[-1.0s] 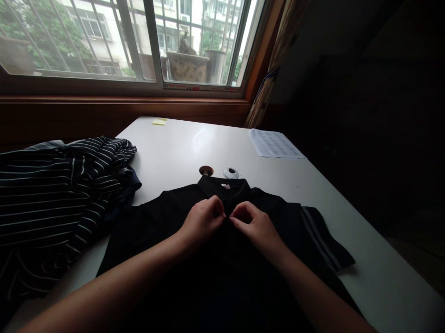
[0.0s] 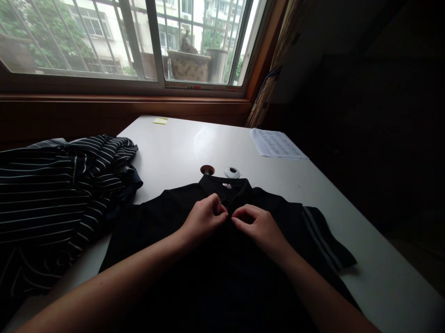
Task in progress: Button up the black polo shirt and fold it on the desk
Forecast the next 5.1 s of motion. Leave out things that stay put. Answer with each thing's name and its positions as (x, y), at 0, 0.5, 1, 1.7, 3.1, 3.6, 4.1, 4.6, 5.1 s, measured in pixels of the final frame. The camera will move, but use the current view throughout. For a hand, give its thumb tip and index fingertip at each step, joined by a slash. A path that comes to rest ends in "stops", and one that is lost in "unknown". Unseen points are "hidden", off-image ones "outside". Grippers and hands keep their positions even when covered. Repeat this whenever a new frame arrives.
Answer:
left hand: (226, 215)/(216, 214) (226, 216)/(217, 215) (225, 216)/(216, 216) (224, 216)/(217, 215) (224, 217)/(227, 219) (221, 222)/(231, 220) (218, 216)/(231, 213) (220, 224)/(235, 225) (219, 221)/(235, 221)
right hand: (234, 218)/(233, 219) (233, 219)/(232, 221) (234, 219)/(231, 221) (235, 219)/(232, 220) (241, 212)/(238, 213) (241, 213)/(239, 213) (238, 218)/(235, 217) (240, 214)/(234, 214) (242, 212)/(235, 209)

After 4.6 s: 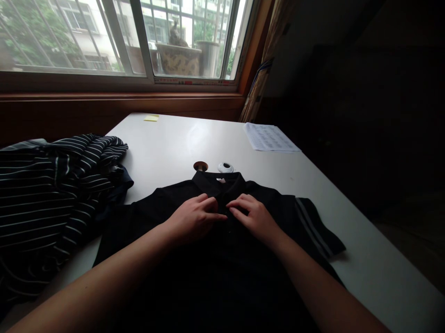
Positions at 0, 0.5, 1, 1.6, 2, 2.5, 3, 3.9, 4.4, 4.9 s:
left hand: (213, 219)/(228, 219) (212, 216)/(228, 215) (208, 211)/(223, 214) (210, 215)/(226, 213) (215, 226)/(232, 227) (212, 223)/(221, 229) (217, 227)/(230, 231) (211, 207)/(221, 196) (214, 210)/(223, 199) (218, 203)/(220, 196)
right hand: (233, 209)/(227, 209) (234, 206)/(228, 204) (237, 204)/(231, 201) (236, 205)/(230, 202) (236, 205)/(230, 202) (236, 205)/(230, 202) (236, 205)/(230, 203) (236, 206)/(229, 194) (244, 200)/(237, 198) (244, 202)/(238, 202)

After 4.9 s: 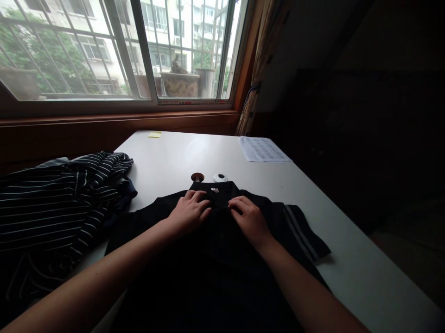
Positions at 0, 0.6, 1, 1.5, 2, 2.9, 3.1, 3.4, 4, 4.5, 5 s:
left hand: (211, 209)/(213, 204) (215, 205)/(216, 202) (217, 201)/(218, 201) (216, 205)/(219, 202) (214, 205)/(218, 205) (213, 204)/(216, 201) (211, 205)/(216, 204) (211, 207)/(215, 205) (213, 205)/(213, 199) (218, 207)/(222, 199) (218, 207)/(219, 200)
right hand: (234, 209)/(228, 208) (235, 208)/(227, 209) (233, 207)/(229, 206) (230, 206)/(230, 204) (231, 207)/(230, 197) (232, 208)/(229, 199) (232, 208)/(229, 199) (232, 208)/(228, 200) (234, 206)/(233, 194) (231, 210)/(226, 196) (232, 209)/(226, 195)

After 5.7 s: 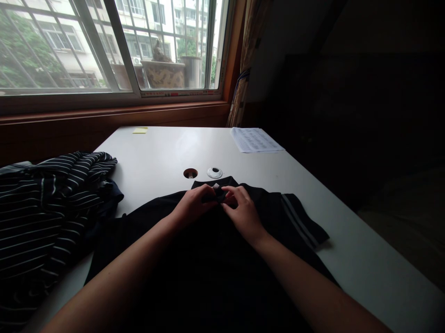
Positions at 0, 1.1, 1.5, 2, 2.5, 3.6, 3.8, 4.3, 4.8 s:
right hand: (226, 204)/(221, 189) (224, 203)/(223, 192) (225, 203)/(223, 193) (224, 202)/(222, 193) (224, 202)/(220, 195) (220, 200)/(222, 192) stops

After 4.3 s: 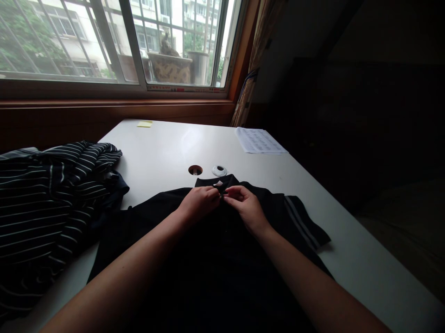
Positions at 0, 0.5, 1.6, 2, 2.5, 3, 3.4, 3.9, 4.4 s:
left hand: (217, 198)/(218, 200) (218, 196)/(222, 191) (218, 196)/(220, 197) (219, 195)/(220, 197) (219, 194)/(221, 194) (218, 195)/(220, 194) (219, 195)/(219, 195) (221, 194)/(217, 190) (222, 196)/(215, 191)

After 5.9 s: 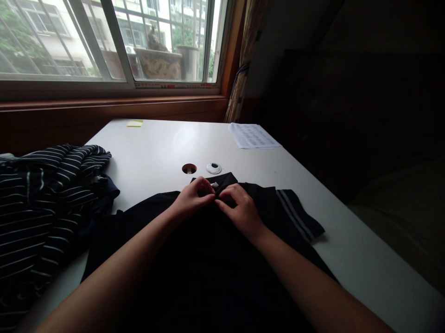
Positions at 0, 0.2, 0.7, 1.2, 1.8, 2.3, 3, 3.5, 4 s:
left hand: (216, 196)/(213, 191) (216, 195)/(212, 191) (216, 195)/(211, 191) (215, 194)/(212, 192) (204, 186)/(208, 184) (204, 189)/(204, 183) stops
right hand: (220, 200)/(220, 199) (220, 199)/(220, 199) (219, 199)/(222, 198) (219, 201)/(221, 197) (225, 198)/(223, 197) (225, 199)/(218, 193) (221, 205)/(212, 196) stops

